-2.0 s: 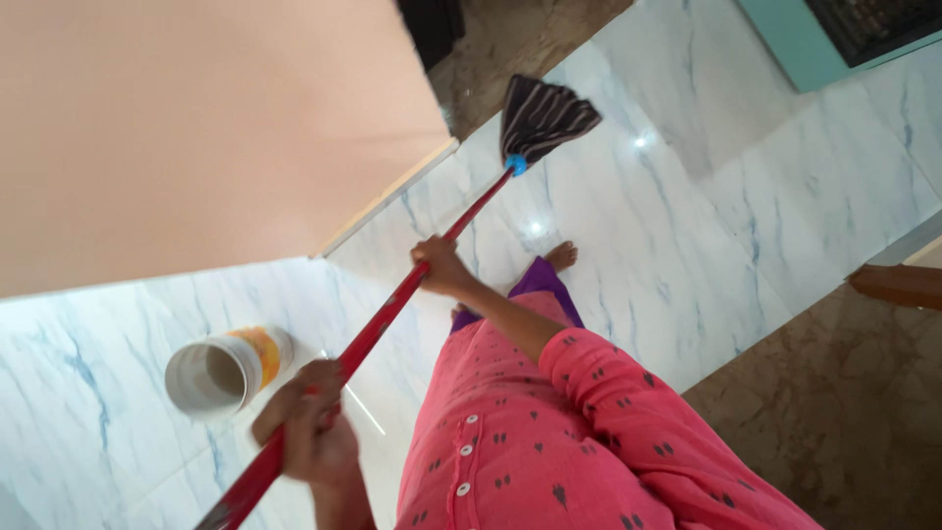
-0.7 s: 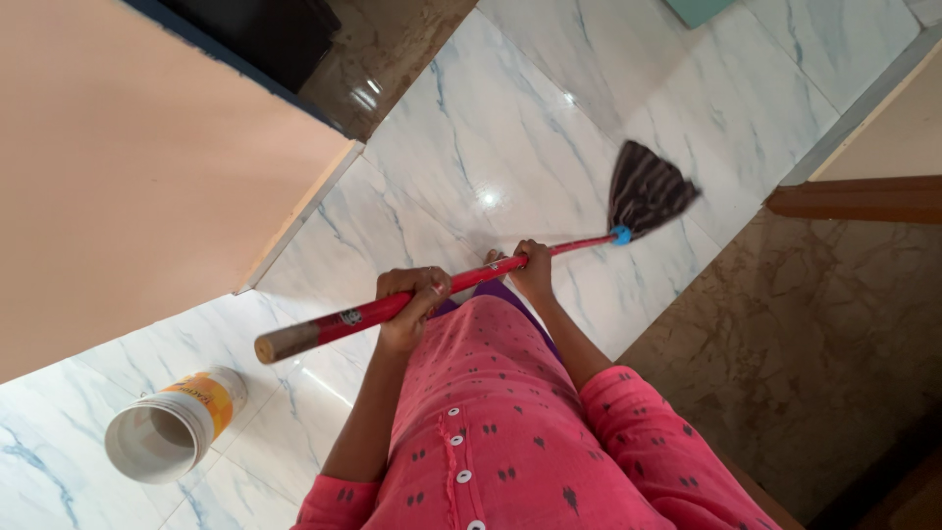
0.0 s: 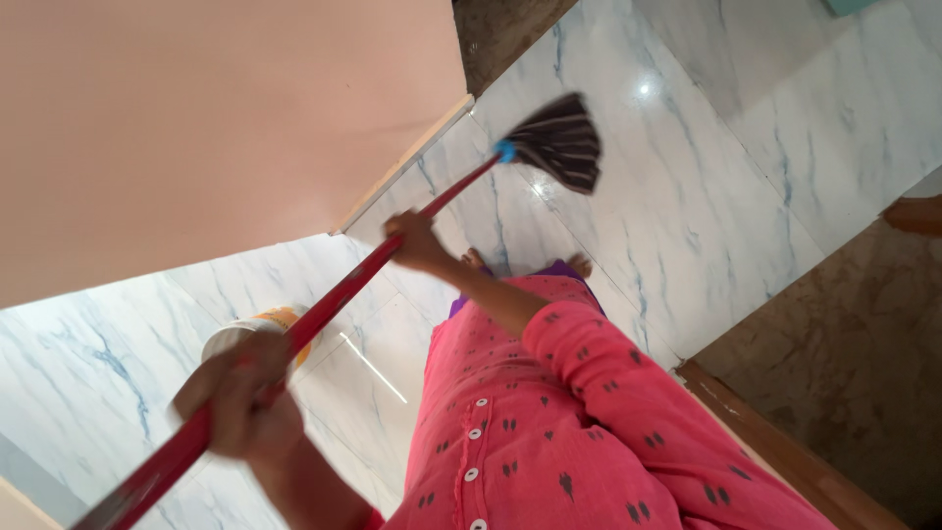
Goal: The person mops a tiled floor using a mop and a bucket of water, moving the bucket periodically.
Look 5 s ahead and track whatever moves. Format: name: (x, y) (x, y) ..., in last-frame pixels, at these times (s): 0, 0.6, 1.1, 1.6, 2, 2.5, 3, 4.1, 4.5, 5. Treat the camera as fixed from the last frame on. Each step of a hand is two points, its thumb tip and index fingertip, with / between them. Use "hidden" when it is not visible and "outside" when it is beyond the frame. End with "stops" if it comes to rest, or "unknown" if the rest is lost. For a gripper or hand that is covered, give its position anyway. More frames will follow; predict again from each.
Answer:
red-handled mop with striped head: (431, 211) (483, 277) (636, 334) (521, 328) (359, 277) (376, 331) (537, 387) (282, 323) (274, 356) (401, 406)
left hand: (237, 363)/(245, 382) (238, 378)/(262, 397) (615, 328)/(600, 350) (454, 370)/(445, 392) (133, 458)/(150, 491) (49, 463)/(77, 484) (470, 374)/(472, 387) (16, 510)/outside outside (268, 423)/(260, 448)
right hand: (385, 248)/(393, 243) (427, 302)/(430, 298) (615, 316)/(632, 325) (521, 290)/(530, 300) (319, 282)/(333, 284) (329, 346)/(334, 341) (535, 368)/(543, 375) (262, 309)/(277, 307) (239, 359)/(241, 350) (415, 373)/(424, 378)

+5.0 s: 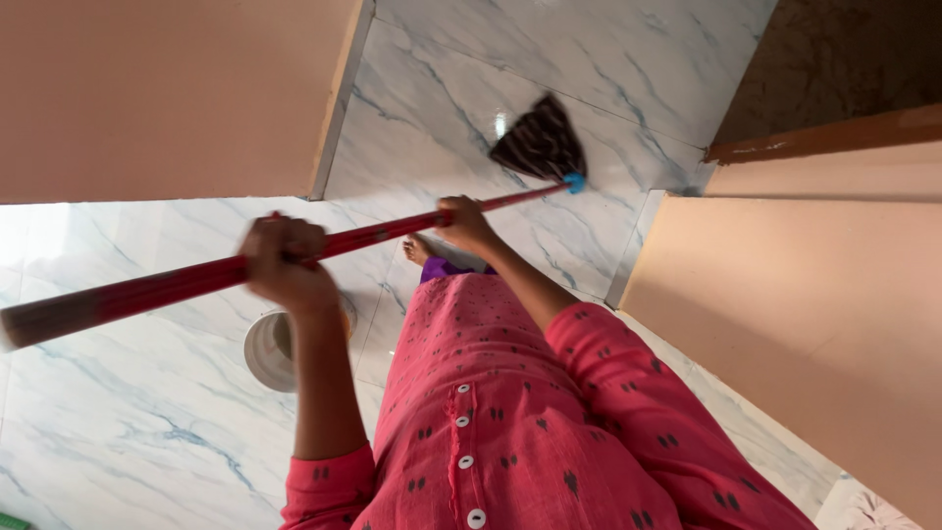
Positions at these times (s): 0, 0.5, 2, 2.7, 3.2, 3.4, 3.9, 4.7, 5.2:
red-handled mop with striped head: (427, 221) (468, 267) (305, 325) (409, 366) (221, 357) (141, 397) (264, 376) (458, 404) (348, 393)
left hand: (274, 221)/(280, 252) (391, 255)/(373, 283) (88, 413)/(107, 435) (303, 415)/(297, 424) outside outside outside (374, 454)/(362, 476) (218, 524)/outside
right hand: (437, 225)/(447, 223) (470, 262)/(486, 267) (326, 310)/(342, 306) (429, 335)/(445, 339) (273, 306)/(296, 303) (197, 352)/(223, 339) (242, 387)/(260, 376) (479, 364)/(489, 367) (384, 334)/(403, 340)

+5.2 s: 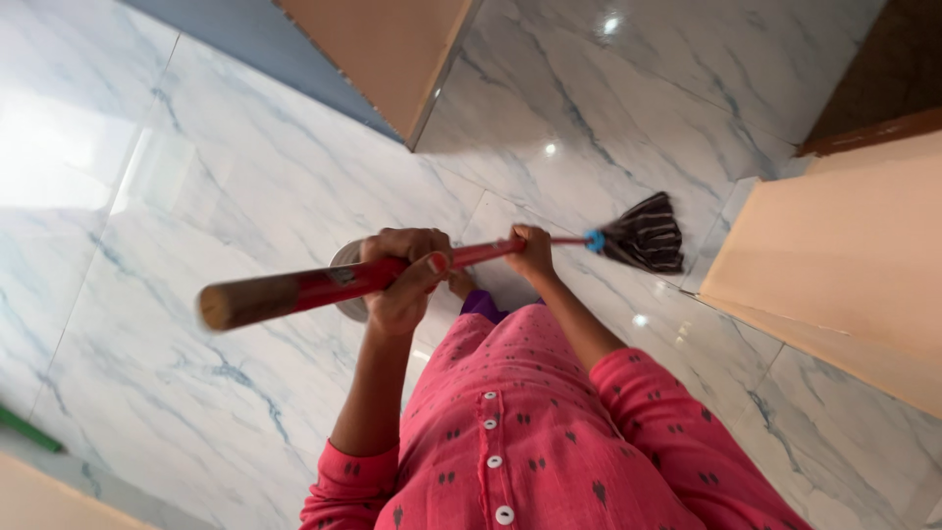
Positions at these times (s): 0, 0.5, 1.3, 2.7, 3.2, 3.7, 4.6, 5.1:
red-handled mop with striped head: (495, 249) (379, 210) (379, 171) (430, 119) (444, 176) outside outside (768, 52)
left hand: (439, 258)/(409, 283) (144, 355)/(180, 393) (195, 324)/(192, 349) (396, 239)/(395, 278) (253, 344)/(288, 377) outside outside outside
right hand: (498, 241)/(516, 248) (349, 260)/(358, 255) (364, 231)/(371, 228) (417, 209)/(423, 203) (423, 245)/(421, 252) (539, 42)/(541, 38) (670, 70)/(673, 75) (697, 131)/(692, 131)

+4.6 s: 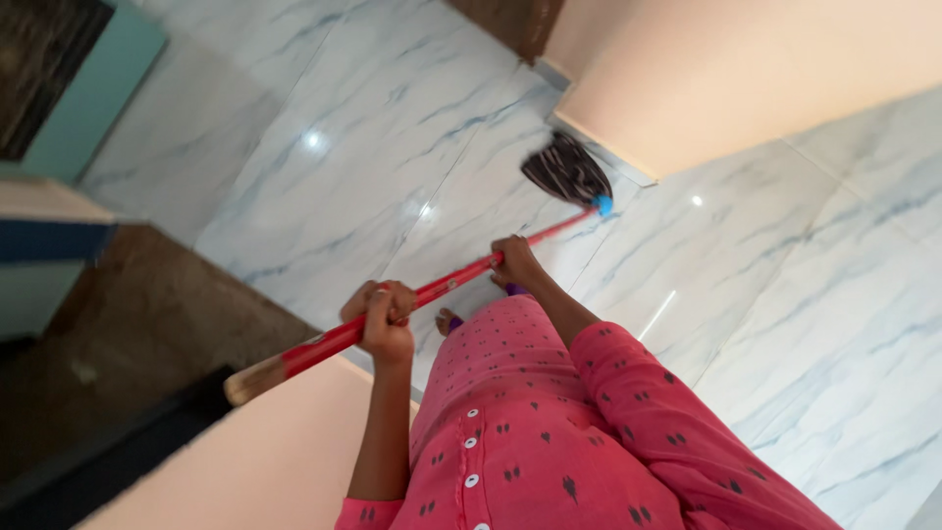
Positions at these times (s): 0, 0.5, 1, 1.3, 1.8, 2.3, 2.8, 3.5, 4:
red-handled mop with striped head: (480, 266) (547, 244) (454, 110) (393, 38) (394, 59) (376, 69) (403, 81) (349, 94) (443, 100)
left hand: (384, 290)/(381, 317) (528, 221)/(492, 223) (362, 66)/(361, 72) (214, 66)/(209, 111) (221, 30)/(227, 51) (121, 96)/(141, 149) (91, 72)/(125, 129) (90, 158)/(124, 218) (144, 21)/(151, 67)
right hand: (496, 260)/(502, 260) (559, 247)/(561, 255) (458, 144)/(468, 140) (343, 133)/(356, 119) (402, 106)/(403, 96) (332, 167)/(338, 152) (374, 158)/(368, 153) (309, 186)/(316, 174) (389, 163)/(390, 157)

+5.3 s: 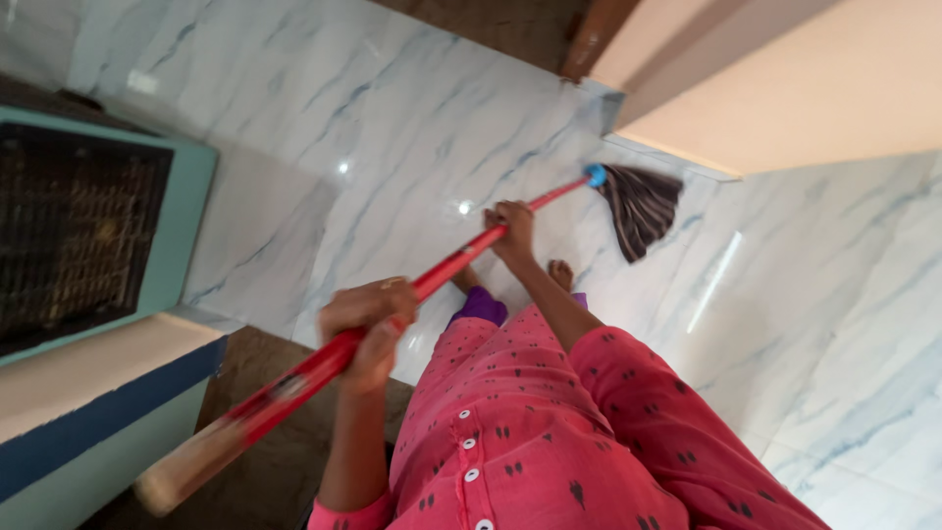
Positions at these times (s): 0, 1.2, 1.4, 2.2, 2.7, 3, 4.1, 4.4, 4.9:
red-handled mop with striped head: (483, 241) (514, 280) (591, 310) (366, 320) (210, 321) (275, 342) (485, 400) (416, 348) (163, 218)
left hand: (396, 322)/(388, 333) (394, 262)/(394, 285) (544, 300)/(530, 327) (257, 438)/(241, 461) outside outside (440, 451)/(405, 442) (339, 418)/(301, 409) outside
right hand: (488, 215)/(503, 225) (518, 274)/(527, 277) (586, 306)/(599, 303) (380, 279)/(399, 285) (232, 356)/(235, 351) (258, 383)/(262, 374) (496, 352)/(507, 374) (448, 293)/(464, 321) (224, 196)/(240, 207)

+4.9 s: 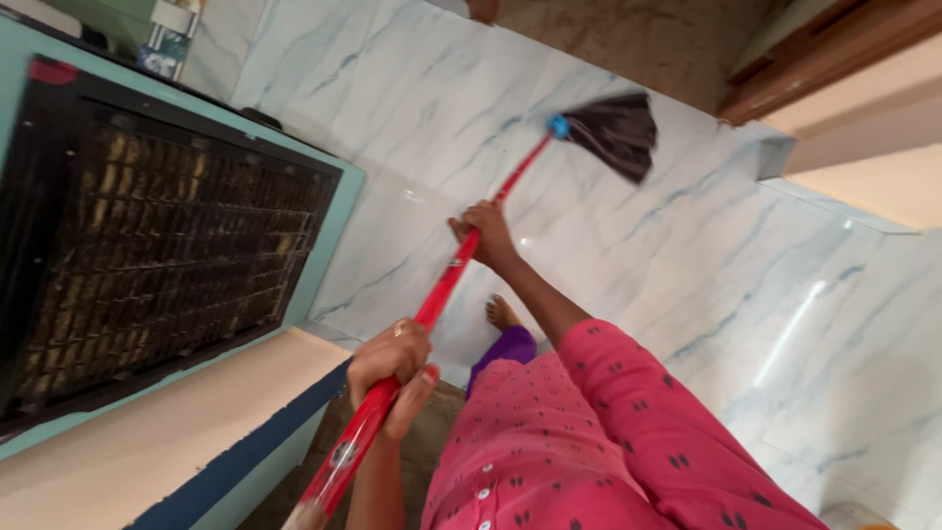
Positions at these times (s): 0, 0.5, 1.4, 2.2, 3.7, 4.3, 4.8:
red-handled mop with striped head: (467, 247) (370, 234) (618, 340) (420, 299) (663, 422) (455, 449) outside
left hand: (428, 371)/(396, 385) (211, 409)/(218, 439) (564, 343)/(554, 367) outside (669, 441)/(646, 451) outside outside
right hand: (455, 223)/(476, 236) (338, 287)/(354, 281) (612, 328)/(620, 333) (367, 342)/(389, 340) (657, 389)/(668, 406) (468, 372)/(479, 376) (408, 524)/(410, 511)

